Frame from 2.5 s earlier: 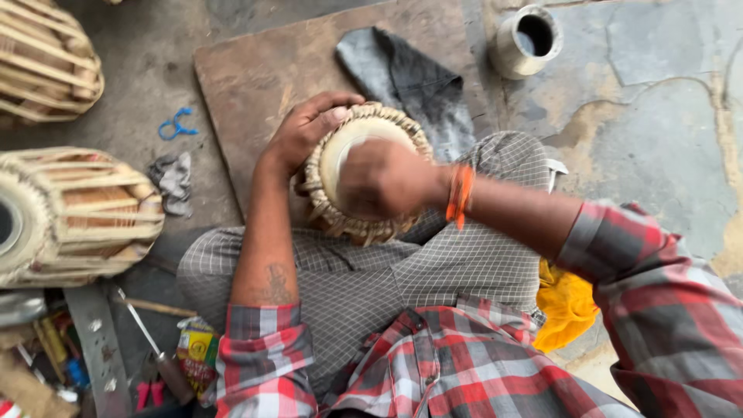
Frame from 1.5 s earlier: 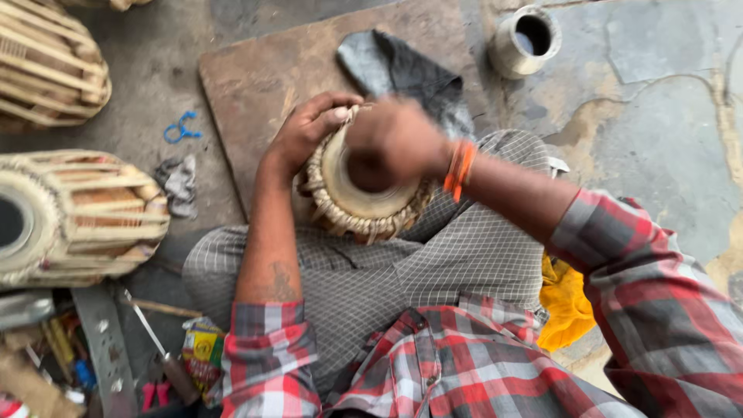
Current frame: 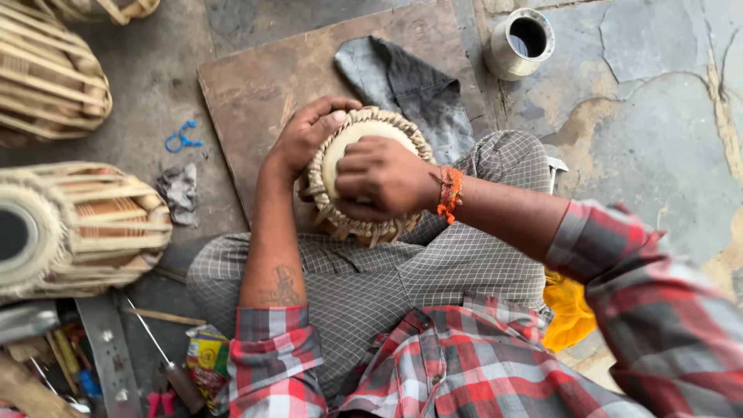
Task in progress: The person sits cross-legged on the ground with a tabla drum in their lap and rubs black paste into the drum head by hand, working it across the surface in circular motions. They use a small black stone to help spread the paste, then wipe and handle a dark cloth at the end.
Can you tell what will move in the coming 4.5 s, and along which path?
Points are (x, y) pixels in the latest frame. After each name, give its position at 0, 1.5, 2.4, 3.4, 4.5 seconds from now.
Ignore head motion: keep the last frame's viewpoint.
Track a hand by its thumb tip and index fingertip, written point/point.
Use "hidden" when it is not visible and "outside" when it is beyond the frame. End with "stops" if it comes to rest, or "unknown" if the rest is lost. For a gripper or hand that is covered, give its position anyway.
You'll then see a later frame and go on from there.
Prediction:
left hand: (340, 120)/(353, 111) (335, 115)/(349, 105) (336, 111)/(353, 109) (334, 106)/(348, 105) (331, 106)/(337, 103)
right hand: (359, 181)/(347, 169) (343, 166)/(342, 155) (337, 162)/(325, 153) (333, 189)/(332, 177) (343, 185)/(347, 174)

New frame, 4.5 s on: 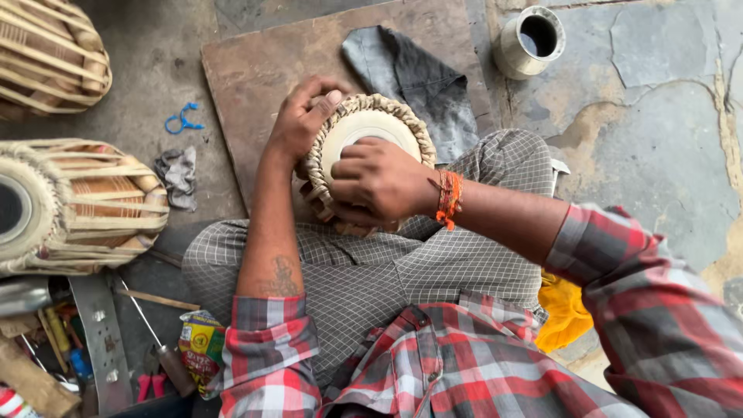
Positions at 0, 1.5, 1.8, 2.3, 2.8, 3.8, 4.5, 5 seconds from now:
left hand: (336, 95)/(342, 92) (340, 96)/(339, 94) (353, 104)/(365, 92) (344, 105)/(347, 96) (342, 110)/(360, 97) (333, 100)/(349, 100) stops
right hand: (344, 176)/(349, 165) (342, 156)/(347, 143) (345, 173)/(343, 161) (357, 179)/(358, 168) (341, 179)/(347, 166) (325, 195)/(319, 177) (314, 187)/(308, 171) (313, 178)/(311, 163)

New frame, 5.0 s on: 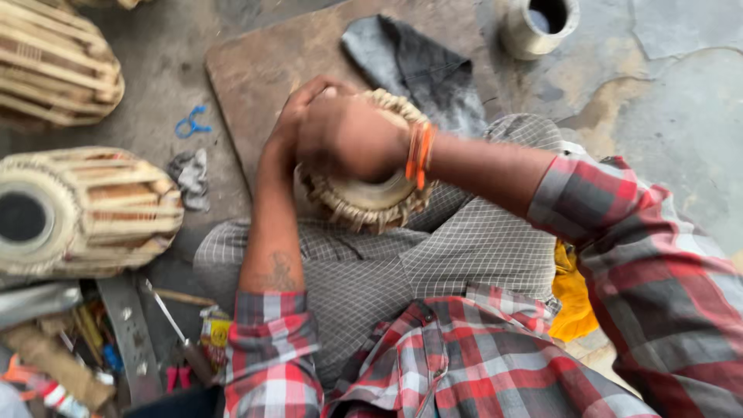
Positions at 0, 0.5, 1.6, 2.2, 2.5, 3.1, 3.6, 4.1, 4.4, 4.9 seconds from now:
right hand: (318, 174)/(315, 159) (324, 198)/(323, 183) (318, 173)/(322, 161) (322, 202)/(321, 192) (328, 215)/(330, 202) (322, 181)/(314, 175) (340, 222)/(354, 207) (345, 172)/(351, 158) (351, 176)/(355, 164) (355, 198)/(362, 181)

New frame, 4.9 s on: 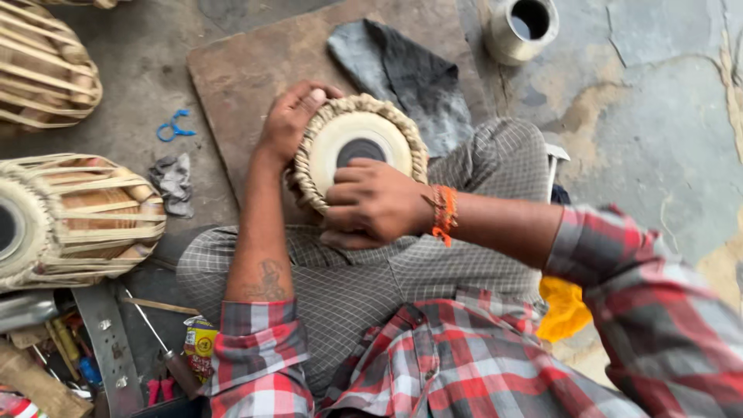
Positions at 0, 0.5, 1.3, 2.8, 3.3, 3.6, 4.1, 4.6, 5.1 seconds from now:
right hand: (342, 203)/(350, 186) (340, 164)/(361, 151) (339, 183)/(350, 163) (300, 204)/(304, 188) (314, 228)/(318, 213) (318, 220)/(320, 206) (335, 231)/(339, 220) (338, 188)/(345, 175) (345, 190)/(351, 178)

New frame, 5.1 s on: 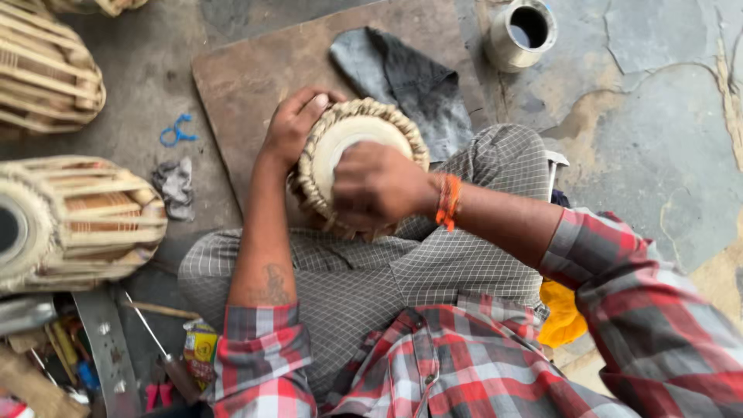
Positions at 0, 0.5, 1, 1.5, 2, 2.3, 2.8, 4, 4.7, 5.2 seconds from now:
small black stone: hidden (324, 125) (341, 172) hidden hidden hidden hidden hidden hidden hidden
left hand: (323, 100)/(337, 102) (301, 105)/(303, 94) (347, 163)/(330, 148) (399, 152)/(393, 143) (413, 172)/(399, 175) (384, 148)/(381, 151) (408, 160)/(384, 156) (395, 178)/(384, 185) (380, 160)/(369, 164) (420, 175)/(404, 178)
right hand: (347, 194)/(352, 182) (314, 147)/(316, 123) (342, 124)/(333, 85) (360, 114)/(346, 104) stops

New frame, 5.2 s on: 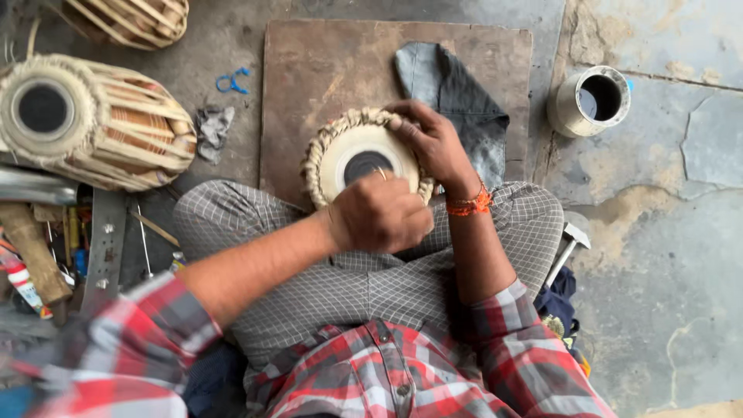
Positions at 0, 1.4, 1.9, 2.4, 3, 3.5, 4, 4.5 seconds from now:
left hand: (424, 200)/(408, 197) (422, 170)/(414, 165) (412, 161)/(409, 145) (429, 162)/(419, 145) (424, 163)/(414, 148) (444, 209)/(432, 178) (431, 161)/(425, 138) (416, 160)/(423, 147)
right hand: (394, 122)/(388, 111) (400, 116)/(391, 104) (399, 119)/(385, 106) (403, 107)/(386, 110) (399, 125)/(387, 104) (399, 116)/(384, 109) (405, 108)/(389, 108) (406, 111)/(388, 112)

